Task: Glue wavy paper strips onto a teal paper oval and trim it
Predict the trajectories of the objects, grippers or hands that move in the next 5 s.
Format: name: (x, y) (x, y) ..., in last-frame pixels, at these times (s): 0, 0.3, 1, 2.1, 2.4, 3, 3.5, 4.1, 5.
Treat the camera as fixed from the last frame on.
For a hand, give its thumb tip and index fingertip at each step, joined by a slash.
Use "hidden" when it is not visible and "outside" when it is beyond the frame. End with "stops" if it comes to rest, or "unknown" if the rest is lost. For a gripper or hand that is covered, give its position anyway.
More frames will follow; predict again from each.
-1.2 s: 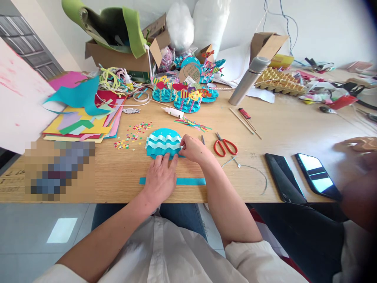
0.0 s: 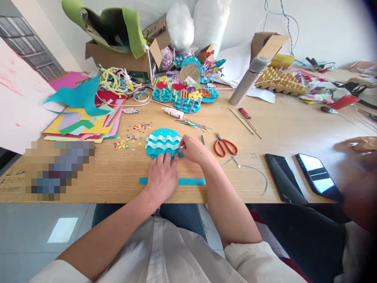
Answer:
long teal paper strip: (179, 182) (179, 182) (179, 182) (179, 182) (179, 182) (179, 182) (179, 182) (179, 182) (174, 199)
left hand: (174, 169)/(177, 154) (174, 169)/(177, 155) (173, 169)/(178, 155) (172, 168)/(177, 155) (172, 168)/(177, 153) (168, 167)/(171, 151) (165, 167)/(171, 153) (167, 169)/(172, 155) (143, 172)/(154, 161)
right hand: (181, 150)/(180, 146) (182, 146)/(180, 146) (182, 144)/(180, 145) (182, 145)/(181, 147) (182, 146)/(181, 149) (184, 142)/(183, 147) (183, 158)/(178, 160) (180, 160)/(180, 164) (174, 210)/(161, 204)

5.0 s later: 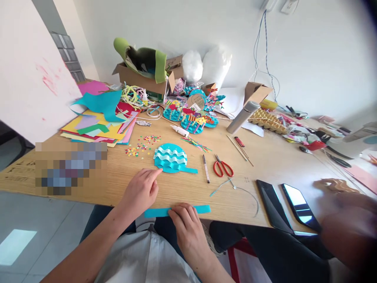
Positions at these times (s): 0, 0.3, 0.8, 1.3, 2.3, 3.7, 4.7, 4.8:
long teal paper strip: (177, 211) (193, 195) (186, 143) (197, 153) (183, 198) hidden (173, 165) (173, 164)
wavy teal paper strip: (176, 167) (176, 167) (176, 167) (170, 174) (167, 152) stops
left hand: (154, 180)/(164, 171) (151, 182)/(157, 174) (158, 185)/(159, 172) (148, 160)/(152, 160) (175, 131)/(172, 134) (156, 186)/(160, 179) (157, 164)/(154, 157) (156, 163)/(153, 156)
right hand: (176, 221)/(164, 214) (201, 189)/(197, 192) (179, 142)/(177, 141) (186, 153)/(189, 153) (175, 190)/(177, 190) unknown

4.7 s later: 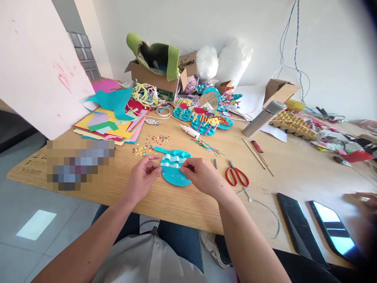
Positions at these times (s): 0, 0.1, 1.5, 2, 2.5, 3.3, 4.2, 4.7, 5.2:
left hand: (164, 168)/(161, 159) (162, 166)/(160, 157) (149, 178)/(163, 172) (150, 180)/(164, 174) (151, 180)/(164, 174) (153, 180)/(165, 176) (156, 181)/(165, 175) (153, 182)/(165, 171) (163, 178)/(165, 172)
right hand: (182, 170)/(182, 176) (183, 167)/(182, 173) (179, 171)/(181, 179) (180, 171)/(180, 179) (179, 171)/(179, 178) (178, 171)/(178, 177) (177, 171)/(177, 176) (177, 170)/(178, 177) (174, 171)/(173, 170)

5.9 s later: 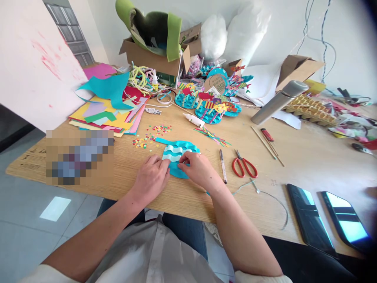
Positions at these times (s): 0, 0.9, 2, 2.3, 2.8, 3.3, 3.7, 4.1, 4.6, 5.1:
left hand: (168, 168)/(170, 166) (166, 180)/(176, 168) (166, 182)/(173, 172) (167, 181)/(172, 168) (167, 181)/(171, 169) (167, 183)/(173, 169) (166, 182)/(170, 177) (168, 183)/(174, 171) (168, 182)/(171, 169) (168, 183)/(172, 170)

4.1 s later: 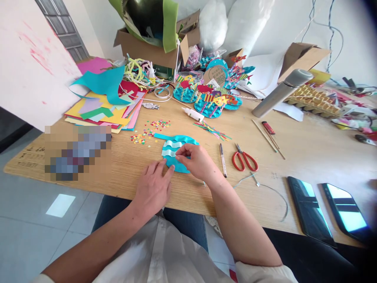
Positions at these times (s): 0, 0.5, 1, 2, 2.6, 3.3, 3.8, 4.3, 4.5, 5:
long teal paper strip: (178, 162) (178, 162) (179, 163) (179, 164) (179, 163) (178, 162) (177, 163) (182, 163) (186, 162) (188, 163)
right hand: (178, 157)/(176, 158) (181, 158)/(178, 159) (181, 159)/(179, 161) (181, 158)/(180, 164) (182, 158)/(180, 164) (180, 158)/(179, 164) (180, 157)/(180, 164) (185, 159)/(182, 158) (192, 161)/(185, 159) (192, 164)/(188, 162)

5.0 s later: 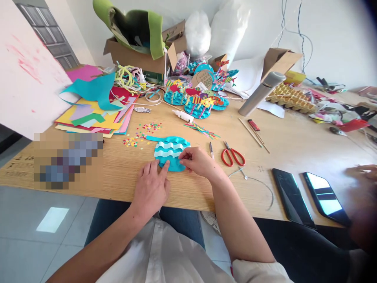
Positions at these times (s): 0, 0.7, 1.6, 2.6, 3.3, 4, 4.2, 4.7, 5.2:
left hand: (164, 176)/(169, 162) (163, 177)/(166, 162) (167, 175)/(172, 159) (169, 164)/(173, 156) (172, 177)/(179, 163) stops

